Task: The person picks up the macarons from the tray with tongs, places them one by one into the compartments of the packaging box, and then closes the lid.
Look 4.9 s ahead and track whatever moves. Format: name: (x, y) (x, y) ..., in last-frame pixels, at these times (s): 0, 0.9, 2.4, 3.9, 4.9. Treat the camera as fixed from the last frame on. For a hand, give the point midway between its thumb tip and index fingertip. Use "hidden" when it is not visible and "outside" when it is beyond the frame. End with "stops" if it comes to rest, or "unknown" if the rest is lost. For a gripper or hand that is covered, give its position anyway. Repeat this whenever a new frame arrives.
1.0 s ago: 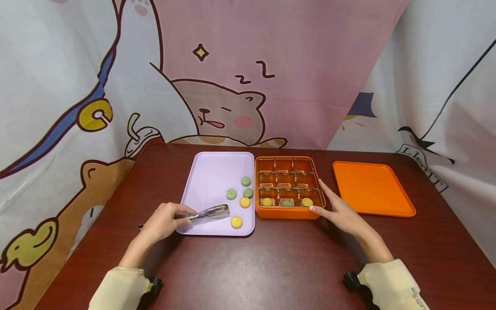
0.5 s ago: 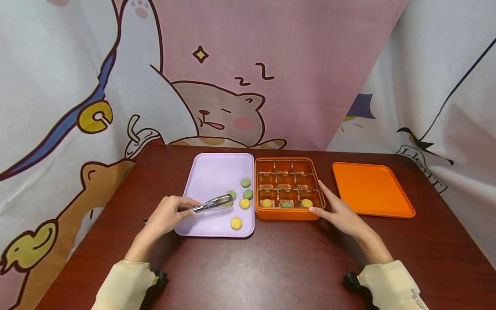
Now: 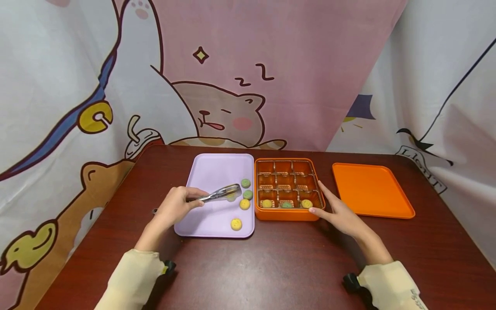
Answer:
metal tongs: (215, 195) (228, 184) (248, 183) (216, 206) (212, 220)
yellow macaron: hidden (247, 180) (266, 178) (266, 188) (266, 188)
left hand: (210, 201) (225, 189) (246, 186) (214, 210) (209, 223)

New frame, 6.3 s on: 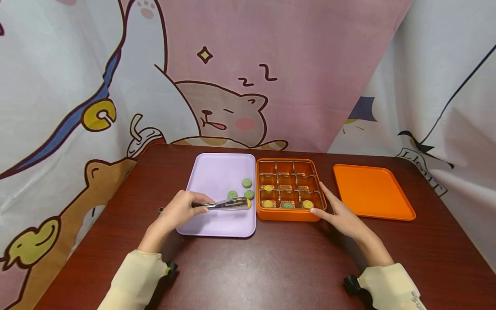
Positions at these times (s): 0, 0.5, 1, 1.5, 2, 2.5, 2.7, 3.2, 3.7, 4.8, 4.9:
metal tongs: (220, 205) (226, 198) (239, 188) (255, 182) (262, 183) (267, 182) (266, 181) (253, 178) (234, 180) (213, 196) (211, 197)
left hand: (216, 209) (223, 202) (235, 192) (250, 186) (259, 186) (263, 185) (263, 184) (251, 183) (233, 186) (210, 201) (209, 202)

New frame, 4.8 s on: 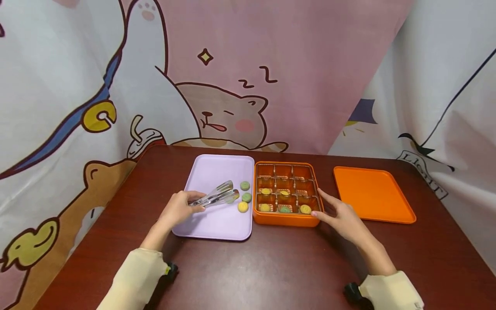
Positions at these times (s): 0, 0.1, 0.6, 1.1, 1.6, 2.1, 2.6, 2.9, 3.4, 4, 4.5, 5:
metal tongs: (212, 198) (211, 199) (209, 201) (209, 200) (213, 193) (227, 183) (250, 177) (263, 177) (280, 179) (287, 183) stops
green macaron: (230, 198) (230, 198) (228, 196) (228, 195) (232, 188) (246, 178) (270, 172) (283, 173) (300, 176) (307, 180) stops
left hand: (209, 203) (208, 203) (206, 206) (205, 206) (209, 199) (224, 189) (248, 182) (259, 182) (276, 184) (286, 187) stops

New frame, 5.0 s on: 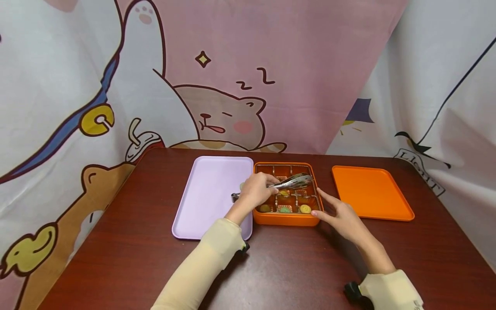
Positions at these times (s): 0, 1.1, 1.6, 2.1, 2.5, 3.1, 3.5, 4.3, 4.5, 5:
metal tongs: (286, 183) (278, 182) (238, 194) (220, 205) (220, 211) (219, 213) (220, 213) (221, 196) (226, 188) (237, 177)
green macaron: (305, 182) (302, 193) stops
yellow macaron: (243, 208) (243, 208) (243, 208) (243, 208) (243, 208) (242, 208) (242, 209) (242, 189) (246, 183) (256, 172)
left hand: (285, 187) (275, 188) (236, 200) (218, 212) (217, 216) (218, 219) (217, 219) (219, 202) (223, 195) (235, 183)

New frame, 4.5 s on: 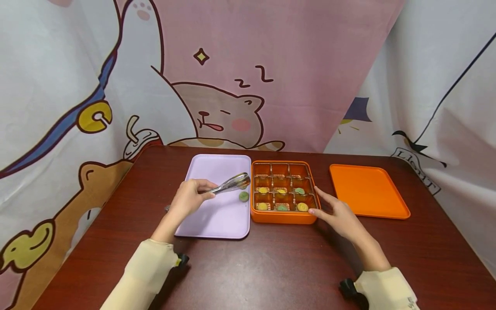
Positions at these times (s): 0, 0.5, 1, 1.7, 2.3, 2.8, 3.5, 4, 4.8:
metal tongs: (224, 186) (235, 175) (241, 171) (247, 170) (226, 181) (221, 195) (221, 197) (221, 183) (241, 170)
yellow macaron: (244, 181) (254, 170) (260, 166) (262, 177) stops
green macaron: (243, 196) (243, 196) (243, 196) (243, 196) (243, 196) (243, 196) (242, 194) (240, 179) (260, 167)
left hand: (221, 193) (233, 181) (241, 176) (246, 174) (226, 185) (217, 199) (219, 200) (219, 187) (240, 174)

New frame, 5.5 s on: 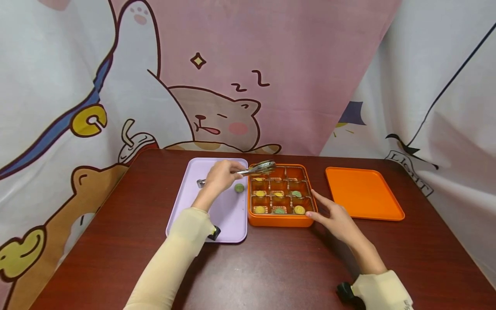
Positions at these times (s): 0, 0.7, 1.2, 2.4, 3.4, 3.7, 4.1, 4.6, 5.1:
metal tongs: (251, 171) (256, 171) (256, 172) (243, 170) (218, 181) (219, 184) (220, 189) (218, 185) (232, 170)
green macaron: (270, 167) (274, 169) (274, 170) (276, 180) stops
green macaron: (239, 188) (239, 188) (239, 188) (239, 188) (239, 188) (239, 188) (239, 188) (237, 183) (251, 167)
left hand: (250, 173) (255, 174) (256, 175) (241, 174) (219, 185) (218, 188) (218, 193) (217, 188) (232, 174)

